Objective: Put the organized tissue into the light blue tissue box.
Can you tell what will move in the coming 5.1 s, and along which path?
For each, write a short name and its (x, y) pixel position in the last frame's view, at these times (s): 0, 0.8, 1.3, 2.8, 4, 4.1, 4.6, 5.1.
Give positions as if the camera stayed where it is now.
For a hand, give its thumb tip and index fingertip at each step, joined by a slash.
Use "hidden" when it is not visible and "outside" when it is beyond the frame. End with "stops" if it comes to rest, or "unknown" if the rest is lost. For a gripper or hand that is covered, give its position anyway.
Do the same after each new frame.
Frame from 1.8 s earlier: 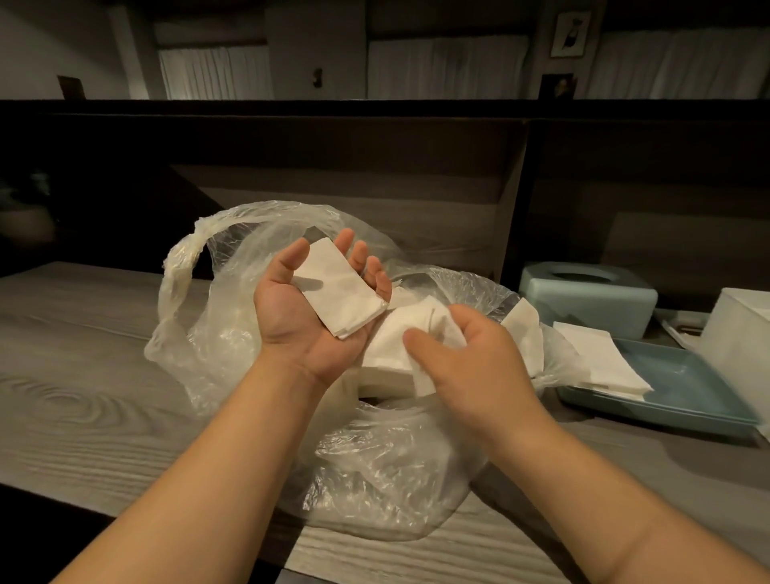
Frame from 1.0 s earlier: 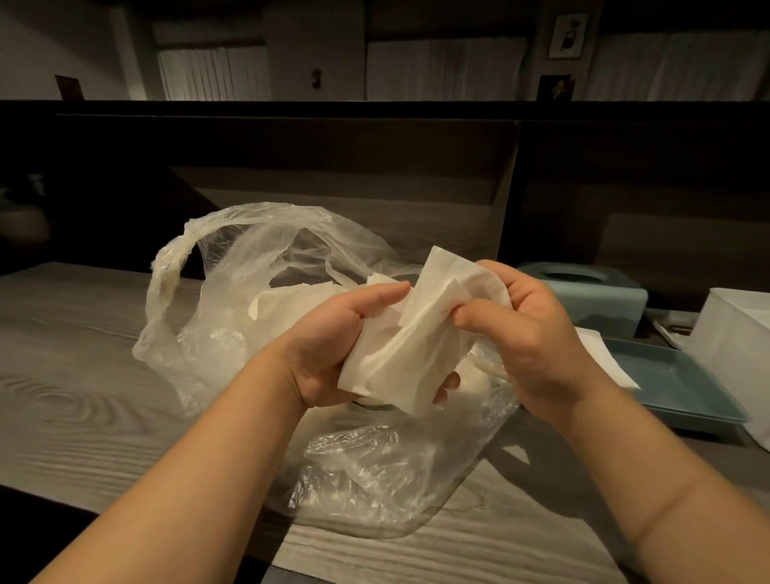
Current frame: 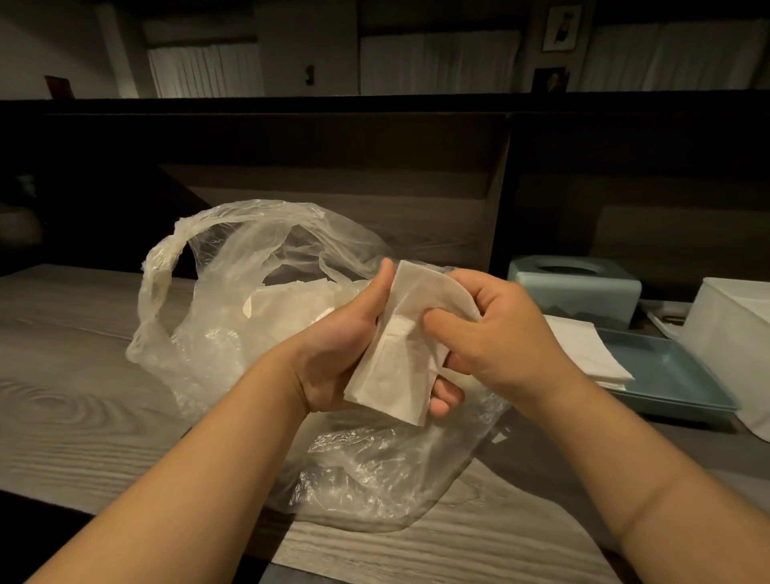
stack of folded white tissues: (385, 343) (375, 314) (399, 322) (389, 359) (346, 291) (341, 289) (342, 292) (364, 323)
white tissue: (407, 340) (424, 303) (407, 321) (399, 351) hidden hidden hidden hidden
white tissue: hidden hidden hidden hidden (386, 355) (386, 355) (382, 364) (417, 336)
left hand: (401, 257)/(473, 335) (383, 245)/(443, 285) (376, 232)/(458, 296) (426, 348)/(463, 358) (353, 257)/(396, 242) (344, 250)/(384, 238) (346, 253)/(383, 244) (400, 276)/(437, 301)
right hand: (427, 313)/(428, 314) (449, 274)/(438, 276) (415, 300)/(421, 309) (414, 301)/(413, 297) (412, 326)/(409, 309) (398, 344)/(397, 324) (392, 363)/(388, 366) (422, 298)/(411, 290)

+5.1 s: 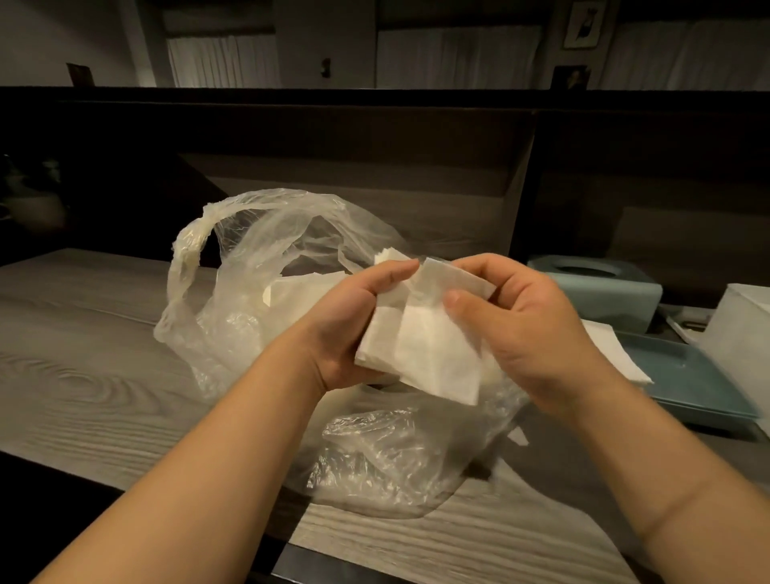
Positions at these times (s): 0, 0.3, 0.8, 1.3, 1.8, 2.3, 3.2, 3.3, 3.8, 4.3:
stack of folded white tissues: (385, 315) (410, 329) (394, 316) (389, 313) (390, 315) (390, 314) (371, 293) (365, 285) (347, 273) (343, 271)
translucent plastic bag: (342, 390) (342, 390) (342, 390) (342, 390) (368, 389) (361, 380) stops
white tissue: (439, 330) (422, 328) (394, 319) hidden hidden hidden hidden hidden hidden hidden
white tissue: (530, 325) (530, 325) (530, 325) (530, 325) (530, 325) (519, 314) (499, 294) (483, 285) (449, 338) hidden
left hand: (423, 270)/(457, 297) (421, 251)/(484, 311) (422, 268)/(448, 288) (410, 265)/(439, 284) (413, 269)/(441, 287) (413, 270)/(441, 287) (384, 244)/(424, 258) (371, 232)/(417, 244) (337, 219)/(388, 218) (331, 218)/(380, 215)
right hand: (444, 293)/(435, 285) (440, 296)/(435, 290) (523, 261)/(512, 260) (460, 338)/(483, 334) (556, 257)/(547, 266) (493, 324)/(490, 317) (501, 280)/(492, 300) (491, 262)/(483, 260) (425, 320)/(425, 322) (408, 342)/(420, 301)

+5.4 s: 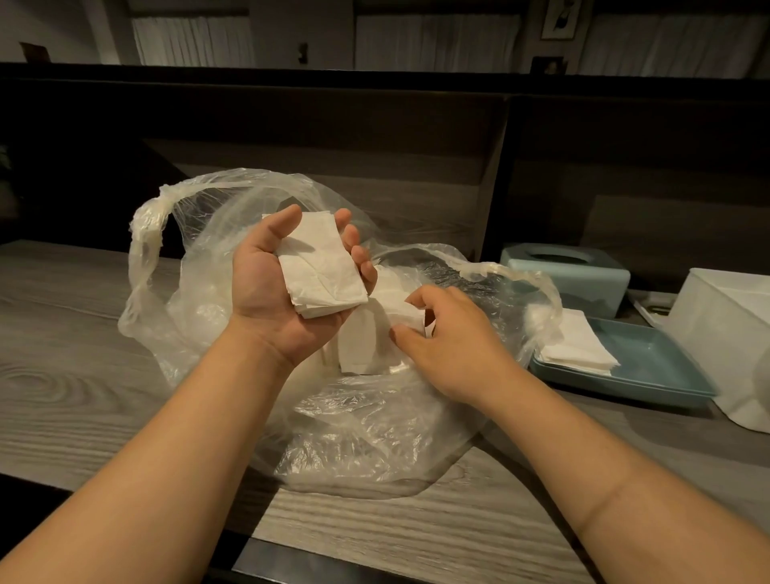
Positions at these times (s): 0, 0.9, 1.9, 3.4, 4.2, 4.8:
stack of folded white tissues: (320, 265) (323, 269) (358, 304) (364, 312) (372, 324) (383, 319)
small bunch of white tissues: (385, 325) (428, 307) (429, 305) (460, 310) (385, 326) (386, 316)
left hand: (313, 210)/(360, 211) (318, 216)/(363, 221) (385, 262)/(410, 276) (388, 275)/(416, 286) (408, 269)/(442, 308) (405, 251)/(445, 302)
right hand: (392, 324)/(401, 300) (440, 289)/(444, 288) (441, 280)/(461, 250) (442, 278)/(439, 288) (409, 303)/(404, 283) (430, 271)/(431, 276)

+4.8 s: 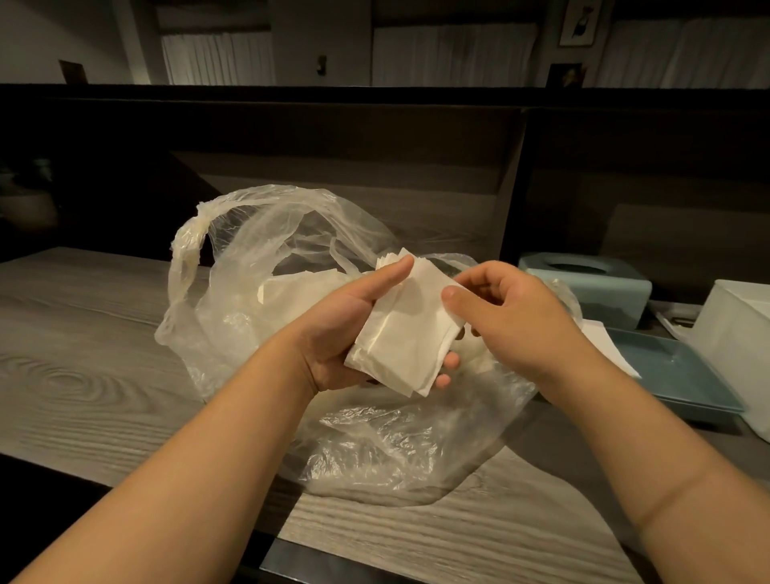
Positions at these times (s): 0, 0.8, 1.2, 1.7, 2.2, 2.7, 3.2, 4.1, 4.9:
stack of folded white tissues: (401, 328) (401, 318) (405, 325) (407, 331) (408, 340) (399, 326) (374, 300) (359, 290) (338, 277)
left hand: (424, 262)/(462, 311) (386, 237)/(460, 314) (400, 241)/(479, 320) (419, 247)/(487, 309) (419, 250)/(480, 322) (433, 285)/(460, 306) (385, 257)/(410, 266) (365, 244)/(389, 254) (329, 231)/(356, 233)
right hand: (448, 282)/(448, 286) (448, 277)/(455, 297) (442, 280)/(451, 303) (445, 268)/(439, 252) (439, 275)/(434, 278) (390, 346)/(417, 241) (442, 300)/(434, 297) (408, 351)/(397, 327) (458, 285)/(458, 273)

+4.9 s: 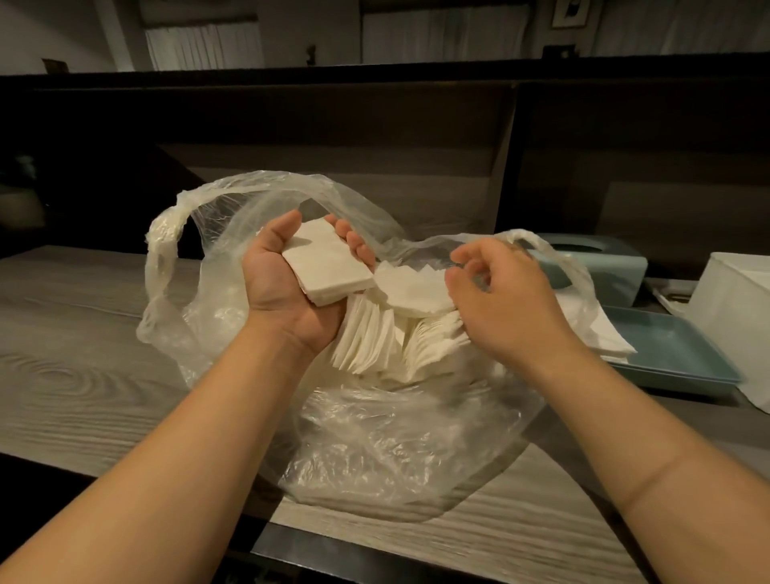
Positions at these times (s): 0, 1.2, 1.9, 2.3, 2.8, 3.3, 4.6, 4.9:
stack of folded white tissues: (325, 260) (337, 261) (340, 262) (341, 262) (374, 291) (397, 326) (385, 304) (380, 292)
small bunch of white tissues: (415, 290) (415, 290) (418, 294) (449, 272) (409, 315) (411, 332) hidden hidden
left hand: (313, 211)/(342, 215) (332, 211)/(366, 211) (336, 213)/(369, 215) (336, 212)/(370, 213) (408, 252)/(450, 278) (415, 252)/(454, 295) (400, 226)/(440, 271) (386, 222)/(429, 266)
right hand: (448, 264)/(449, 253) (411, 302)/(410, 294) (430, 304)/(417, 290) (476, 252)/(478, 274) (438, 269)/(432, 278) (434, 272)/(434, 289) (368, 362)/(379, 269) (381, 324)/(389, 269)

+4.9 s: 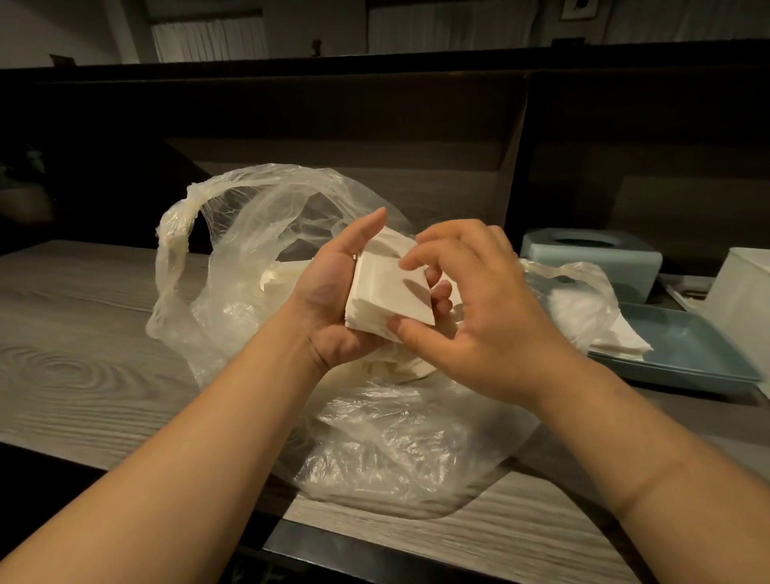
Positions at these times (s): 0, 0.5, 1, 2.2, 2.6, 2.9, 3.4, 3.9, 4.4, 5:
stack of folded white tissues: (390, 287) (380, 276) (359, 256) (359, 262) (358, 262) (357, 264) (372, 274) (404, 320) (408, 308) (400, 293)
small bunch of white tissues: (460, 331) (460, 331) (460, 331) (418, 325) (425, 310) (426, 297) (435, 289) (420, 325) hidden hidden
left hand: (396, 215)/(440, 260) (390, 217)/(424, 246) (353, 202)/(388, 220) (361, 210)/(391, 230) (358, 208)/(388, 226) (361, 211)/(385, 228) (398, 225)/(442, 254) (425, 240)/(470, 280) (432, 243)/(472, 282) (408, 222)/(445, 262)
right hand: (391, 319)/(399, 263) (433, 247)/(438, 264) (433, 341)/(425, 321) (427, 289)/(426, 271) (444, 259)/(441, 255) (450, 246)/(445, 232) (488, 229)/(468, 211) (435, 273)/(429, 257) (439, 238)/(443, 199) (398, 307)/(405, 232)

